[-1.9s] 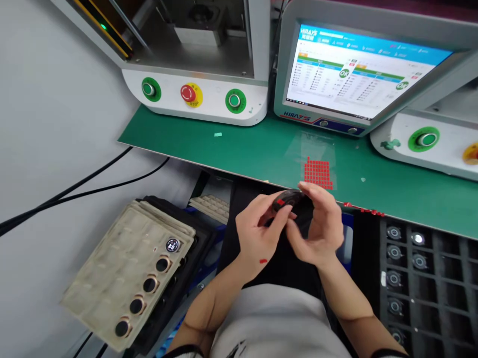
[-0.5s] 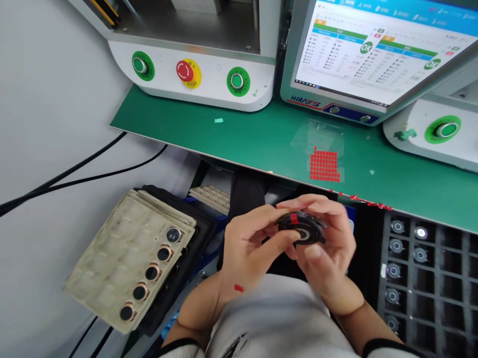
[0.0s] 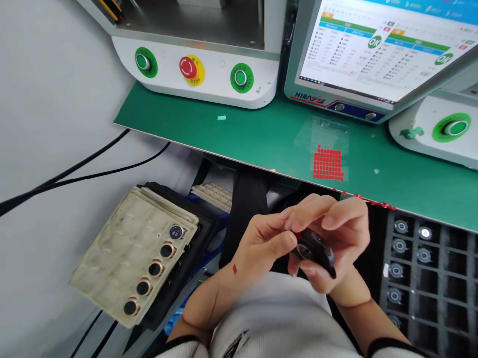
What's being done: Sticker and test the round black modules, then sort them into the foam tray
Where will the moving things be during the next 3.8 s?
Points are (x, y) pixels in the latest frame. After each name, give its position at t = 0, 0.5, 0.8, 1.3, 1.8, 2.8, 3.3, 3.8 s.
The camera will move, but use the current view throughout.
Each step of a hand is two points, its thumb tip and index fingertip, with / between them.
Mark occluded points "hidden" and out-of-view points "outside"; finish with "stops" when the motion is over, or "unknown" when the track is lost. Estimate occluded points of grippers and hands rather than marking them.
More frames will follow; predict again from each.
round black watch module: (315, 252) (316, 256) (320, 263) (320, 260) (317, 251) (280, 156) (290, 160) (279, 152)
left hand: (303, 240)/(308, 249) (303, 245)/(306, 256) (308, 255)/(311, 260) (309, 255)/(301, 257) (304, 244)/(313, 248) (281, 151)/(281, 148) (293, 158)/(296, 151) (318, 179)/(323, 167)
right hand: (295, 267)/(328, 233) (293, 276)/(331, 230) (298, 305)/(338, 250) (304, 296)/(337, 245) (299, 289)/(324, 229) (334, 157)/(331, 157) (323, 148)/(314, 144) (322, 148)/(317, 142)

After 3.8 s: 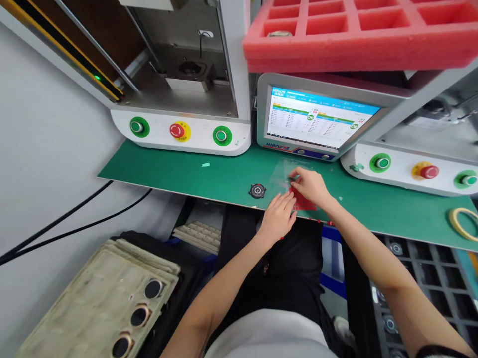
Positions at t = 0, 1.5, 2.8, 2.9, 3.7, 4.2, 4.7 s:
round black module with rose-gold rim: (139, 316) (127, 330) (224, 323) (225, 321) (235, 307) (242, 309) (240, 305)
small red sticker: hidden hidden (239, 272) (243, 268) (268, 308) (261, 311) (257, 305)
left hand: (295, 211)/(297, 200) (144, 320)/(143, 307) (249, 319)/(227, 313) (232, 324)/(231, 285) (263, 326)/(249, 272) (267, 325)/(255, 276) (263, 314)/(252, 277)

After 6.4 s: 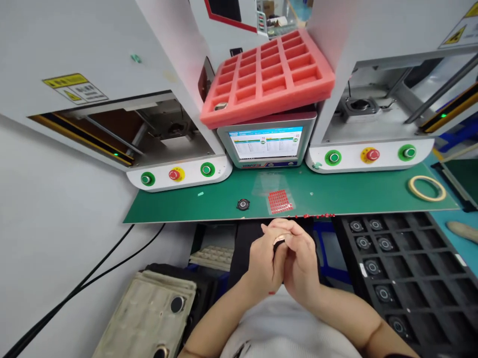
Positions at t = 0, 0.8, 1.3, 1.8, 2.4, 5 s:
round black watch module: (243, 204) (243, 204) (243, 204) (243, 204) (244, 203) (266, 189)
round black module with rose-gold rim: (279, 242) (276, 234) (262, 216) (272, 217) (299, 211) (287, 187)
round black watch module: (176, 128) (176, 128) (176, 128) (176, 128) (176, 128) (173, 146)
round black module with metal rim: (359, 103) (359, 103) (359, 103) (359, 103) (359, 103) (382, 111)
left hand: (285, 242)/(292, 238) (278, 236)/(286, 234) (260, 204)/(266, 220) (258, 206)/(265, 211) (247, 209)/(246, 201) (180, 152)/(170, 139)
right hand: (282, 235)/(274, 232) (279, 230)/(271, 227) (265, 231)/(273, 203) (271, 230)/(280, 206) (295, 222)/(306, 204) (368, 121)/(383, 109)

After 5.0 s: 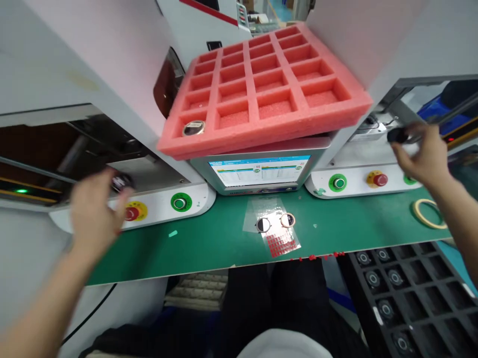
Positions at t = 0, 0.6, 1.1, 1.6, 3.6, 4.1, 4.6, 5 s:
round black watch module: (263, 225) (263, 225) (232, 220) (126, 146) hidden (136, 150) (131, 144) (131, 144)
round black module with rose-gold rim: (288, 220) (288, 220) (289, 218) (290, 218) hidden (365, 125) stops
round black watch module: (121, 183) hidden hidden (218, 245) stops
round black module with metal rim: (398, 135) (356, 189) (329, 225) stops
left hand: (136, 189)/(120, 169) (243, 242)/(240, 226) (233, 223)/(229, 210) (128, 150)/(116, 140) unknown
right hand: (381, 145)/(396, 131) (312, 233)/(312, 222) (287, 223)/(285, 216) (288, 222)/(284, 212) (388, 83)/(377, 97) (347, 140)/(356, 134) (264, 201)/(268, 194) (255, 222)/(259, 222)

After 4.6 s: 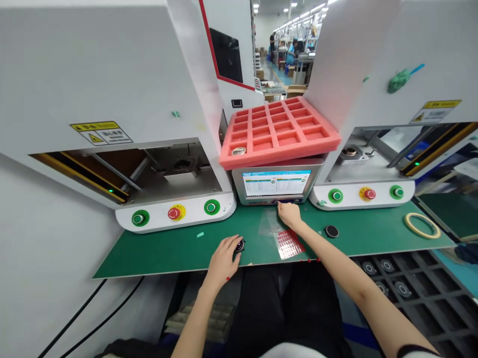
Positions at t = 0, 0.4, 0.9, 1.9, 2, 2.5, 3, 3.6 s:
round black watch module: (239, 246) (242, 243) (289, 288) (298, 334) (298, 336) (270, 303) (295, 302) (252, 247)
small red sticker: hidden hidden hidden (310, 334) (310, 336) (312, 351) (274, 300) (252, 269)
left hand: (239, 251)/(244, 238) (242, 243)/(247, 240) (289, 294)/(291, 285) (294, 339)/(304, 327) (294, 339)/(303, 325) (275, 314)/(276, 298) (292, 314)/(294, 297) (252, 245)/(248, 244)
right hand: (276, 211)/(280, 205) (271, 221)/(273, 224) (301, 293)/(310, 297) (313, 338)/(324, 350) (313, 339)/(324, 347) (316, 356)/outside outside/(301, 355) (328, 231)/(339, 225)

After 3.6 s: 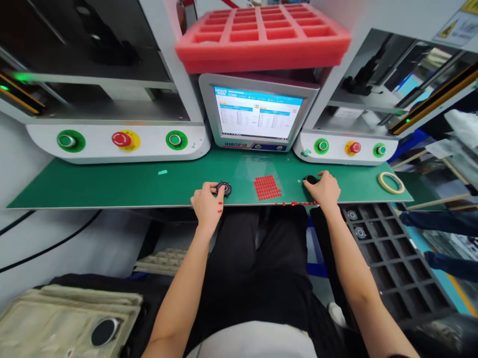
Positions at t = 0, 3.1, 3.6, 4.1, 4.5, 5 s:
round black module with metal rim: (311, 181) (265, 252) (261, 246) (265, 244) (248, 215) (259, 216)
small red sticker: (220, 210) (243, 283) (239, 271) (237, 261) (235, 254) (248, 257)
left hand: (222, 186)/(218, 186) (261, 257)/(259, 247) unknown
right hand: (305, 179)/(317, 175) (288, 259)/(288, 262) (267, 252)/(278, 265) (282, 250)/(286, 269) (277, 257)/(291, 281) (249, 264)/(270, 264)

